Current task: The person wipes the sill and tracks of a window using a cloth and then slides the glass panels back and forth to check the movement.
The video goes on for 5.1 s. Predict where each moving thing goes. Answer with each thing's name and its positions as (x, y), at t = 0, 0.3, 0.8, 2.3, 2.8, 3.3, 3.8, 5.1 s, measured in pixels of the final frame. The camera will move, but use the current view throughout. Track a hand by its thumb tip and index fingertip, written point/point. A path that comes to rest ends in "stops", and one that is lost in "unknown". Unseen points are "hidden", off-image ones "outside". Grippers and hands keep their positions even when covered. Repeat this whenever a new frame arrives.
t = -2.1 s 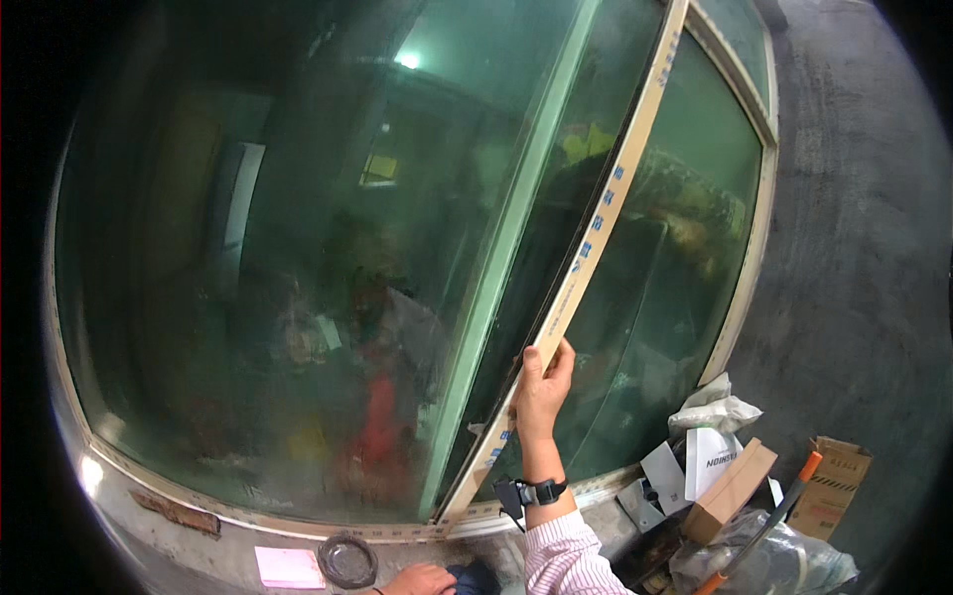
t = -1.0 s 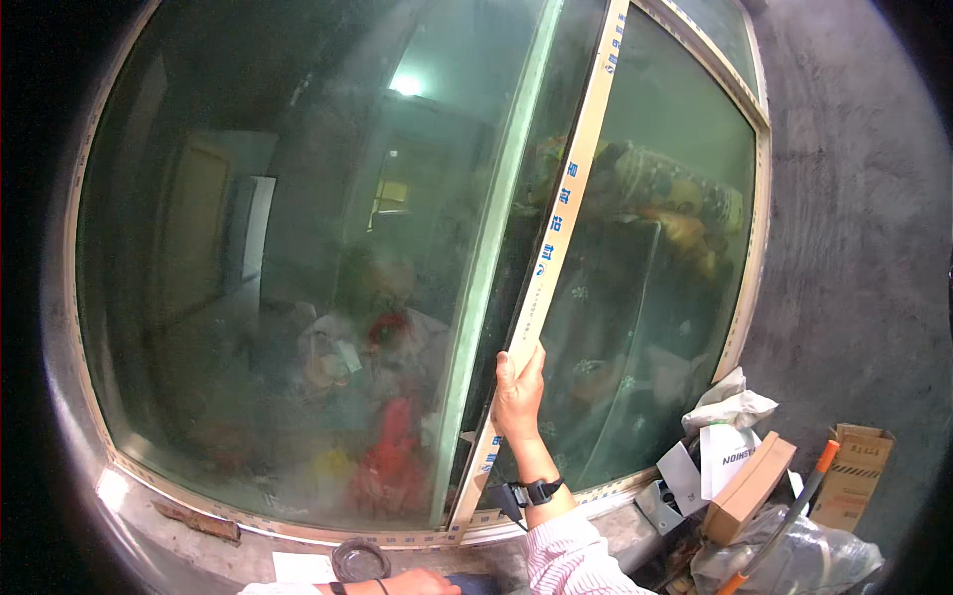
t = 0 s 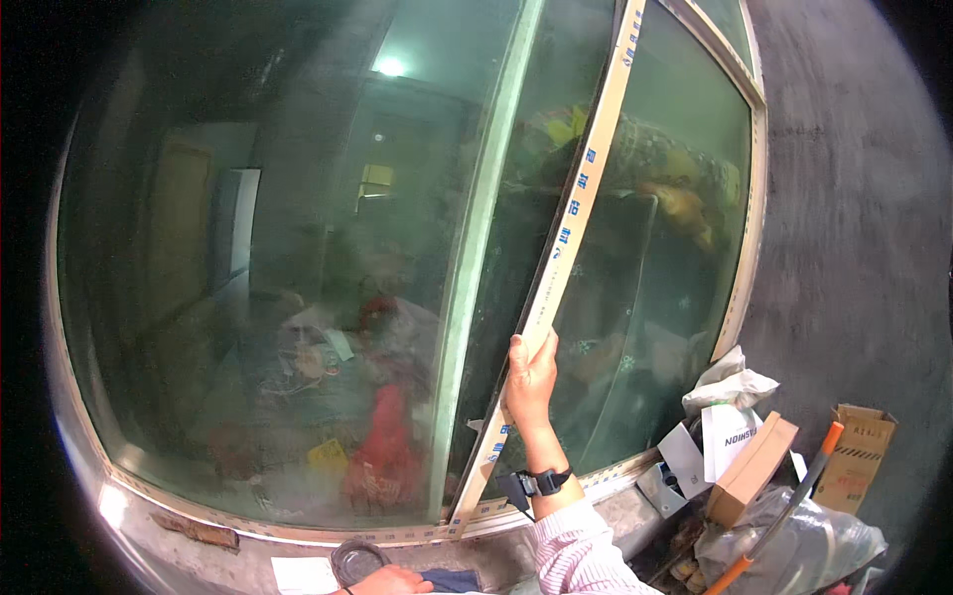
sliding green glass window panel: (313, 253) (308, 258) (305, 261) (303, 269) (296, 263) (283, 266) (283, 270) (270, 264)
left hand: outside/(420, 593) outside/(422, 589) outside/(424, 590) outside/(425, 593) outside/(429, 592) outside/(429, 591) outside/(430, 592) (415, 547)/(414, 518)
right hand: (513, 336)/(538, 320) (514, 337)/(540, 321) (537, 262)/(574, 242) (552, 266)/(584, 250) (525, 260)/(562, 241) (512, 249)/(538, 233) (515, 250)/(537, 238) (530, 264)/(539, 243)

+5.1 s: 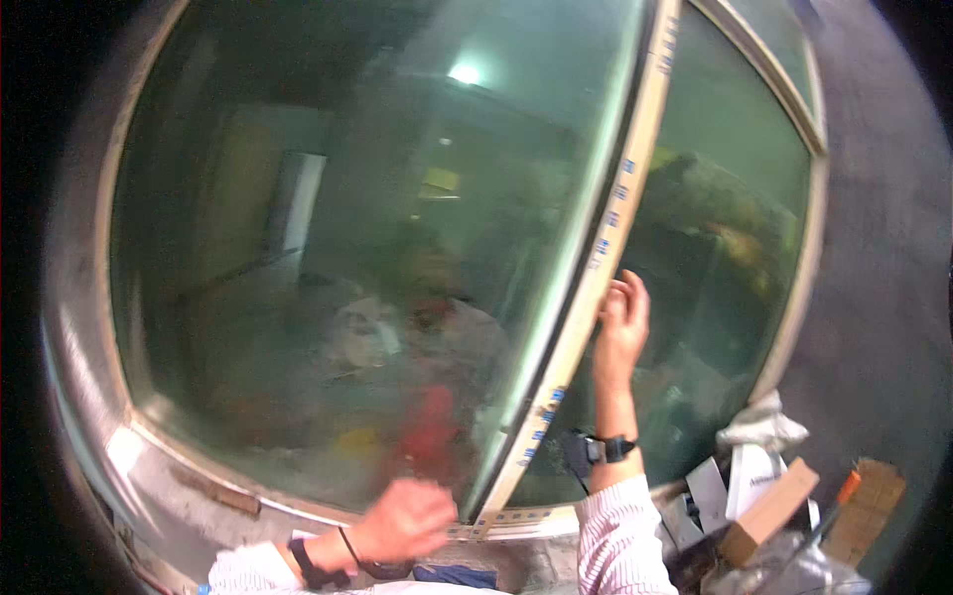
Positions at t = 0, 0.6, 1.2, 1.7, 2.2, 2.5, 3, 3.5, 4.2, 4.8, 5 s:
sliding green glass window panel: (365, 250) (360, 239) (386, 252) (387, 250) (384, 252) (383, 254) (387, 252) (374, 251) (339, 336) (351, 314) (365, 260)
left hand: (445, 539)/(453, 512) (215, 302)/(179, 276) (200, 306)/(169, 278) (198, 306)/(169, 277) unknown
right hand: (615, 293)/(625, 275) (601, 309)/(630, 276) (581, 303)/(620, 260) (587, 284)/(630, 242) (571, 288)/(618, 255) (577, 290)/(619, 259) (575, 287)/(614, 259) (619, 292)/(652, 263) (639, 435)/(660, 400) (655, 381)/(660, 334) (750, 227)/(743, 200)

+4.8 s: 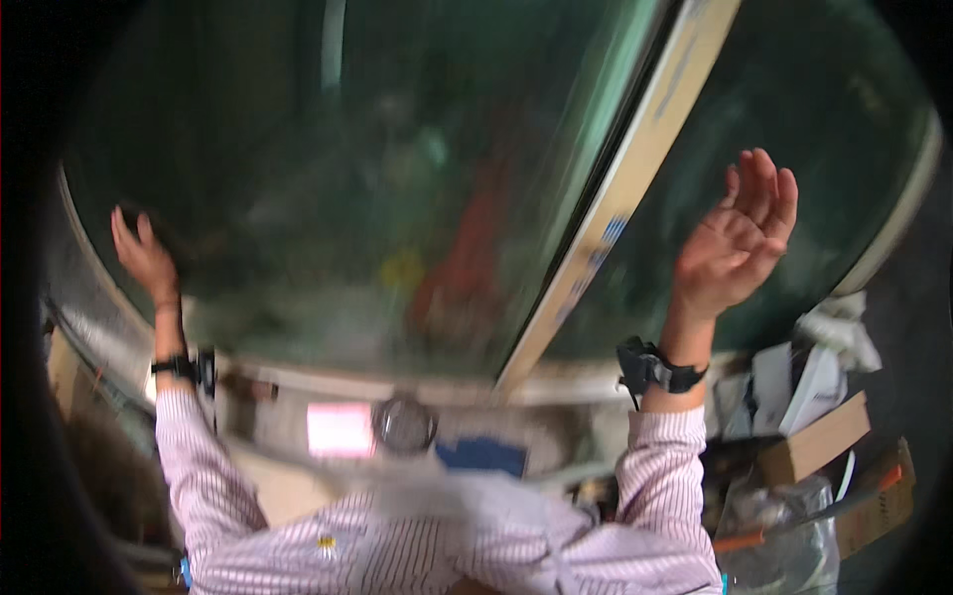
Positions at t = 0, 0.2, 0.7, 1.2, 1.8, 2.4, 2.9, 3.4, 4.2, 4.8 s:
sliding green glass window panel: (350, 134) (353, 68) (359, 51) (329, 44) (353, 48) (314, 44) (359, 256) stops
dark blue cloth: (482, 457) (482, 457) (482, 457) (482, 457) (482, 457) (482, 457) (482, 457) (476, 463) (532, 439) (540, 439)

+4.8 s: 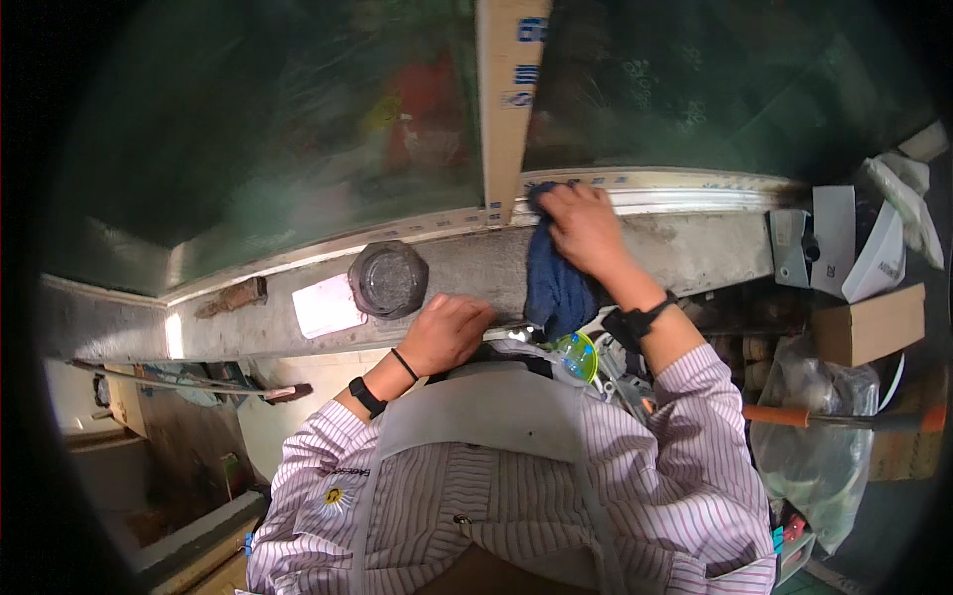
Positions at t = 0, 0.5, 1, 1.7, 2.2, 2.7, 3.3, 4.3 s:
dark blue cloth: (555, 275) (544, 255) (547, 272) (557, 243) (638, 265) (604, 335) (662, 316) (666, 245)
left hand: (476, 332)/(491, 312) (489, 333)/(496, 318) (481, 329)/(493, 315) (483, 335)/(492, 321) (477, 332)/(490, 317) (563, 376)/(581, 321) (653, 375)/(673, 336) (531, 325)/(539, 286)
right hand: (558, 222)/(548, 205) (527, 243)/(536, 210) (530, 246)/(534, 228) (526, 230)/(530, 193) (686, 241)/(699, 224) (632, 356)/(633, 299) (637, 347)/(652, 303) (690, 256)/(680, 228)

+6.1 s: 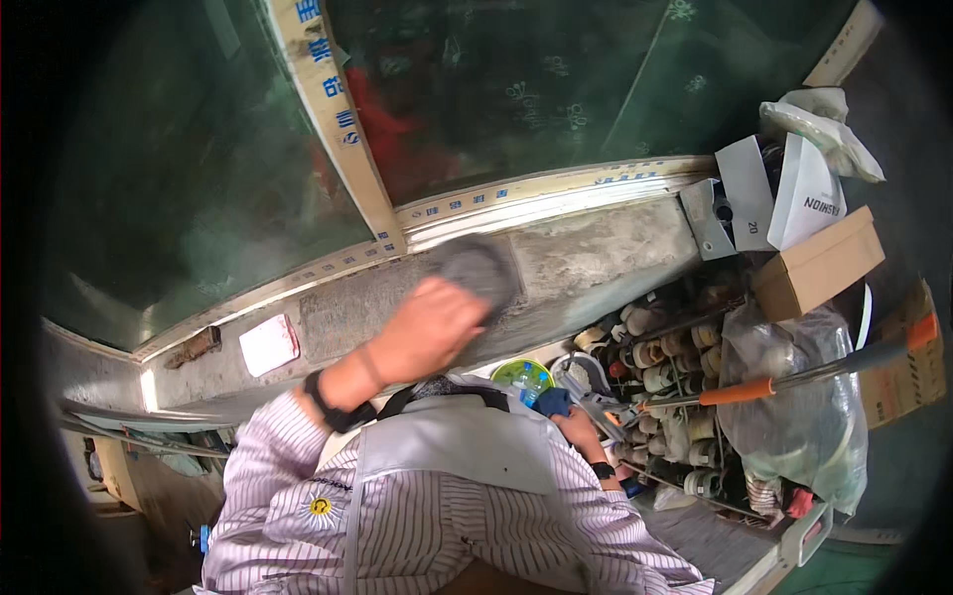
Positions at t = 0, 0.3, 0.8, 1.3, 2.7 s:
dark blue cloth: (554, 403) (561, 419) hidden hidden (511, 493)
dark glass ashtray: (476, 277) (629, 249) (640, 226) stops
wooden wire brush: (194, 348) (194, 348) (194, 348) (199, 343) (394, 314)
left hand: (471, 333)/(475, 311) (623, 282)/(625, 271) (530, 301)/(537, 286) (191, 354)/(182, 334) (317, 372)/(317, 339)
right hand: (555, 416)/(561, 409) (556, 433)/(565, 421) (564, 423)/(569, 418) (540, 414)/(549, 407) (513, 488)/(530, 480)

